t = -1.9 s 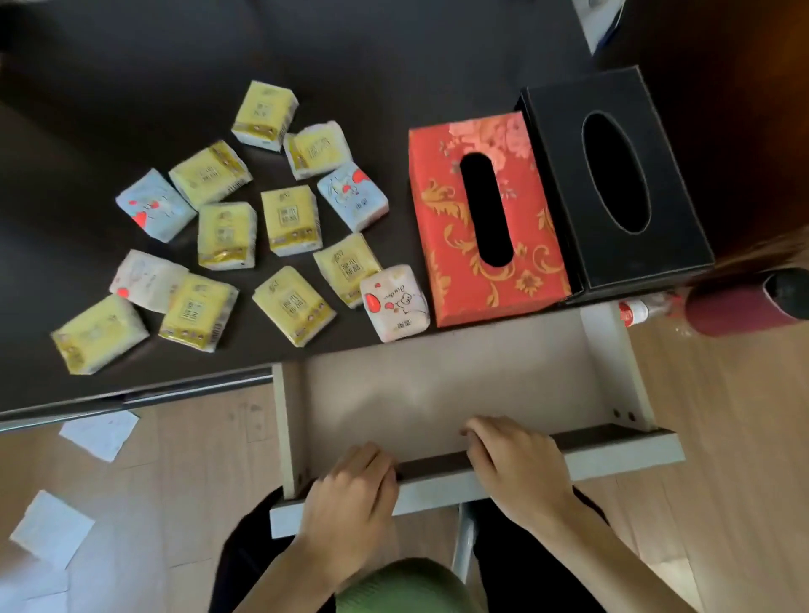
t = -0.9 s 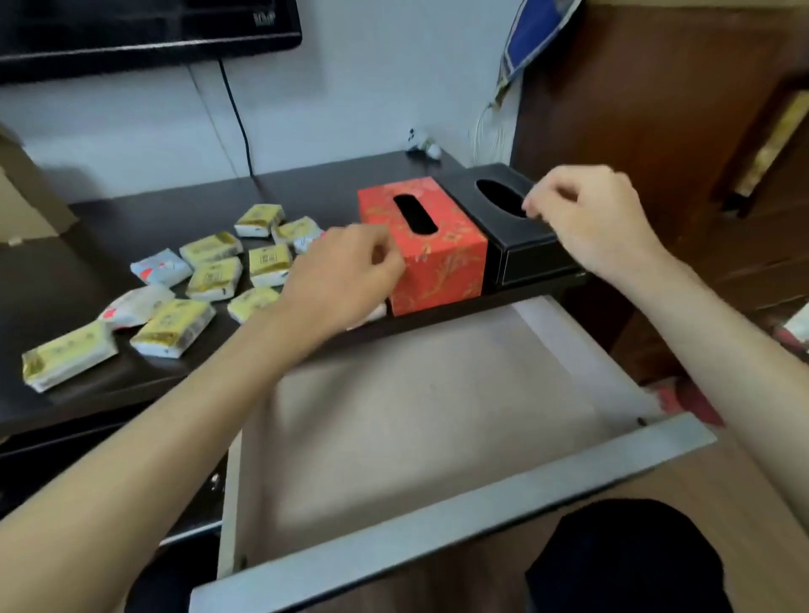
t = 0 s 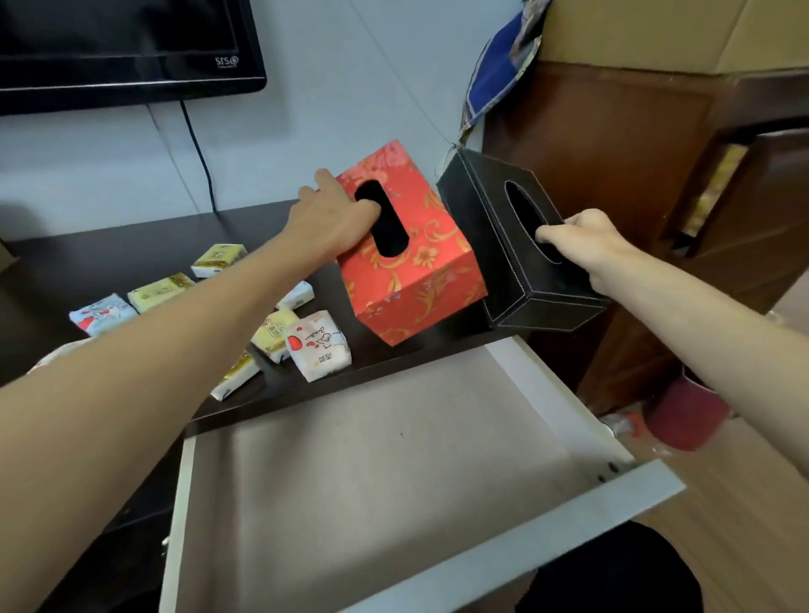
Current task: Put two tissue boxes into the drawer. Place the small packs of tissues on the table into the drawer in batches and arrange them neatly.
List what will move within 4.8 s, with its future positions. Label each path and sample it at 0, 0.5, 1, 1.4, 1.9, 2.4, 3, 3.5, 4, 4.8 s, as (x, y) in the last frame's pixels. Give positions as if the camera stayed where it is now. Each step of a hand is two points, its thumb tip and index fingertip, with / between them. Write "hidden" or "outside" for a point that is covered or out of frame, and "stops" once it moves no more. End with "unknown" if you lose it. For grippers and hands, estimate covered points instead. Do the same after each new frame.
red floral tissue box: (404, 243) (414, 375) (437, 461) (427, 526) (432, 520) (427, 508) (447, 531) (471, 563) (458, 547) (458, 547)
black leather tissue box: (518, 243) (528, 363) (547, 388) (569, 447) (541, 475) (550, 490) (564, 495) (574, 507) (548, 483) (548, 483)
white cartoon tissue pack: (317, 345) (317, 345) (317, 345) (317, 345) (317, 345) (317, 345) (317, 345) (317, 345) (317, 345) (329, 317)
left hand: (365, 208)/(333, 195) (392, 323)/(345, 287) (410, 397)/(366, 367) (402, 470)/(354, 439) (401, 467)/(362, 447) (396, 442)/(368, 426) (408, 450)/(385, 442) (432, 474)/(407, 478) (335, 398)/(338, 409) (249, 375)/(216, 348)
right hand: (532, 239)/(537, 243) (530, 348)/(563, 334) (556, 384)/(592, 355) (588, 437)/(615, 401) (543, 452)/(583, 423) (476, 397)/(471, 374) (486, 414)/(478, 378) (491, 423)/(479, 386) (398, 352)/(390, 363) (323, 333)/(329, 298)

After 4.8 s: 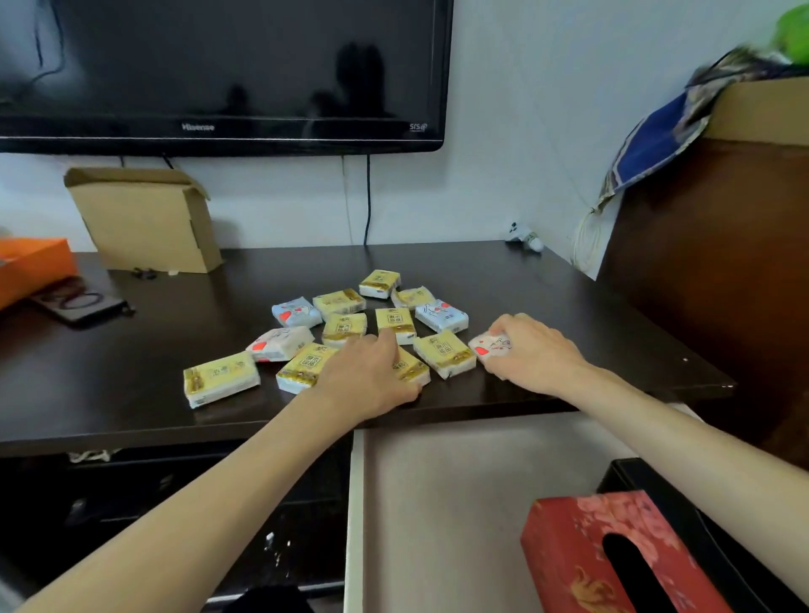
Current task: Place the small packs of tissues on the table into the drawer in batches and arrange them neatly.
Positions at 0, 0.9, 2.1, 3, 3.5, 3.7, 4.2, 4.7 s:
yellow tissue pack: (404, 368) (437, 460) (436, 543) (427, 537) stops
white cartoon tissue pack: (490, 346) (524, 423) (472, 533) stops
yellow tissue pack: (306, 367) (306, 367) (306, 367) (319, 367) (343, 381) (354, 390) (440, 582) outside
yellow tissue pack: (444, 353) (444, 353) (444, 353) (438, 353) (440, 373) (447, 387) (505, 580) (501, 612)
left hand: (423, 384)/(394, 354) (459, 502)/(438, 451) (446, 584)/(434, 530) (331, 385)/(329, 355) (347, 410)/(351, 357) (360, 413)/(360, 366) outside/(439, 572) outside/(451, 586)
right hand: (486, 359)/(490, 329) (516, 455)/(530, 416) (482, 562)/(475, 513) (443, 363)/(441, 356) (440, 405)/(442, 379) (443, 412)/(449, 381) outside/(527, 582) outside/(513, 600)

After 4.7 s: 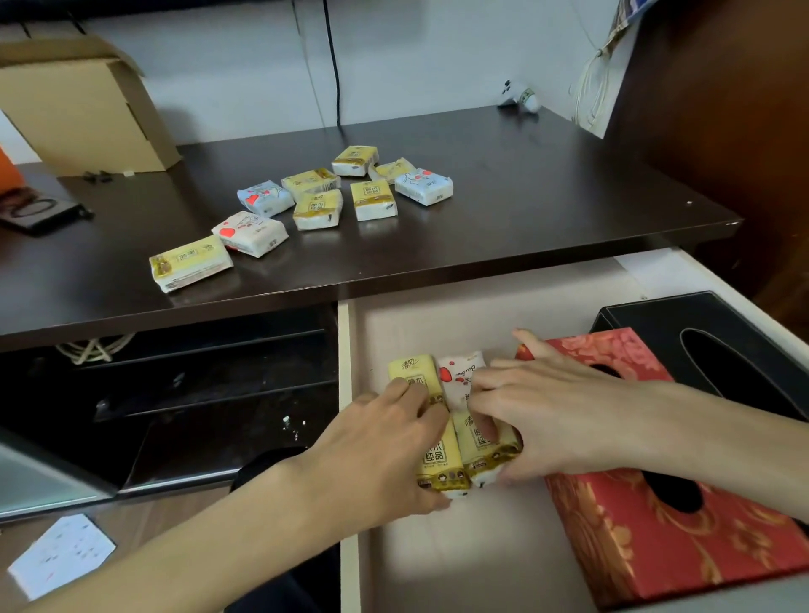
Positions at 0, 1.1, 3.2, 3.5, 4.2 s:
yellow tissue pack: (440, 455) (428, 444) stops
yellow tissue pack: (190, 263) (190, 263) (463, 515) (465, 542) (457, 528)
yellow tissue pack: (373, 198) (373, 198) (533, 494) (537, 527) (526, 522)
left hand: (455, 493)/(439, 423) (295, 263)/(292, 262) (499, 591)/(456, 492) outside/(447, 538) (487, 590)/(448, 512)
right hand: (486, 474)/(497, 427) (376, 218)/(371, 216) (536, 536)/(488, 439) outside/(503, 524) (529, 573)/(510, 515)

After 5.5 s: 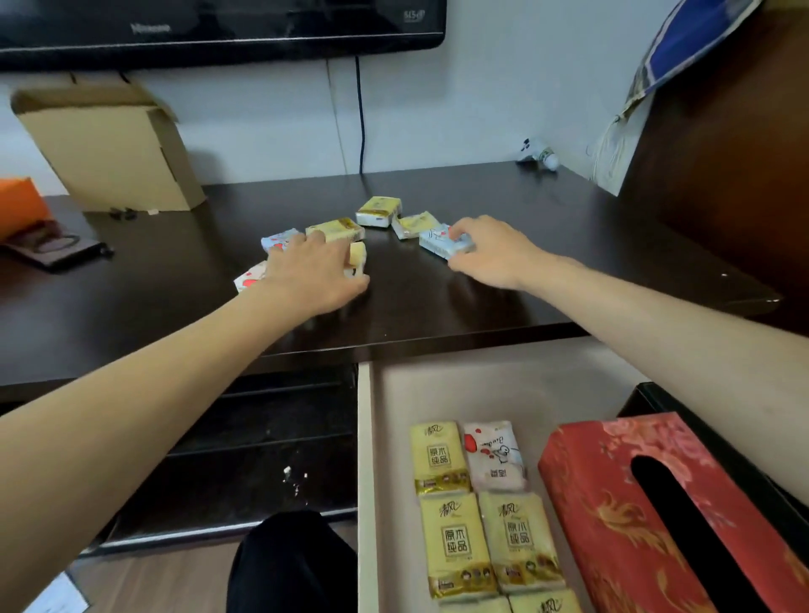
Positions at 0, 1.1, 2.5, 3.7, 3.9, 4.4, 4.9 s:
yellow tissue pack: (353, 257) (383, 293) (444, 443) (438, 445) stops
blue cartoon tissue pack: (445, 241) (473, 290) (496, 451) (496, 444) stops
white cartoon tissue pack: (252, 277) (252, 277) (252, 277) (286, 282) (292, 285) (296, 287) (301, 293)
yellow tissue pack: (335, 230) (335, 230) (335, 230) (335, 230) (330, 234) (344, 248) (355, 271)
left hand: (365, 273)/(341, 258) (395, 321)/(393, 277) (461, 484)/(434, 437) (300, 285)/(262, 277) (299, 290)/(268, 280) (295, 298)/(273, 280) (304, 308)/(281, 287)
right hand: (454, 261)/(448, 236) (467, 313)/(462, 280) (506, 484)/(500, 440) (362, 247)/(358, 250) (349, 239)/(334, 228) (338, 258)/(360, 242) (353, 290)/(370, 270)

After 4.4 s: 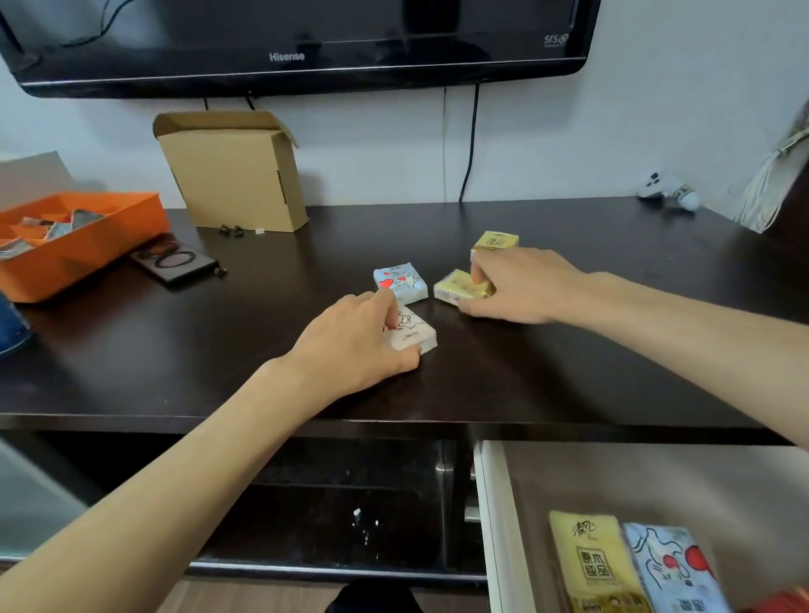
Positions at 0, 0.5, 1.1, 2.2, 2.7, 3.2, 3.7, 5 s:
white cartoon tissue pack: (408, 329) (417, 338) (503, 392) outside outside stops
yellow tissue pack: (461, 288) (479, 319) (580, 394) outside outside stops
blue cartoon tissue pack: (401, 282) (401, 282) (401, 282) (401, 282) (401, 282) (412, 277) (402, 283) outside
left hand: (419, 348)/(394, 324) (431, 361)/(403, 333) (535, 436)/(502, 392) outside (656, 532)/(627, 494) (434, 300)/(415, 267) (414, 299)/(405, 272) unknown
right hand: (460, 302)/(484, 285) (483, 345)/(503, 322) (607, 445)/(607, 390) outside (749, 467)/(733, 477) (532, 272)/(558, 255) (492, 270)/(507, 251) unknown

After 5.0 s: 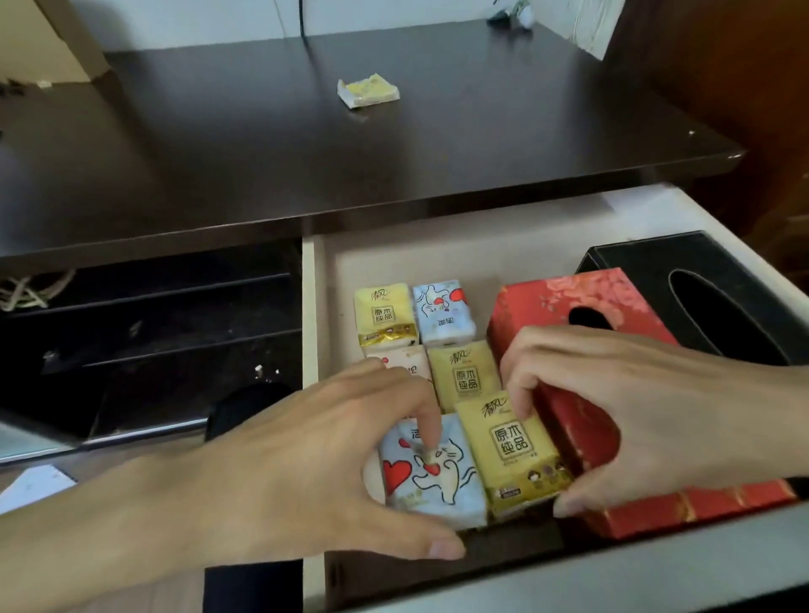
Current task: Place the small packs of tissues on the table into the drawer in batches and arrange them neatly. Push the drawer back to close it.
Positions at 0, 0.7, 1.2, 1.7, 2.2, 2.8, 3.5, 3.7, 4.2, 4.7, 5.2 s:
drawer with silver front edge: (556, 404) (556, 404) (556, 404) (556, 404) (556, 404) (556, 404) (556, 404) (556, 404) (556, 404) (601, 390) (572, 384)
blue cartoon tissue pack: (430, 470) (427, 496) (431, 489) (421, 475) stops
opened yellow tissue pack: (368, 91) (368, 91) (368, 91) (368, 91) (363, 89) (401, 136) (444, 306) (448, 309) (449, 302) stops
left hand: (458, 586)/(430, 466) (433, 575)/(432, 471) (432, 557)/(436, 466) (407, 335)/(387, 338) (330, 170)/(330, 171) (397, 328)/(396, 294) (397, 331)/(390, 301) (399, 331)/(391, 304) (405, 331)/(399, 307) outside/(621, 580) outside/(562, 543)

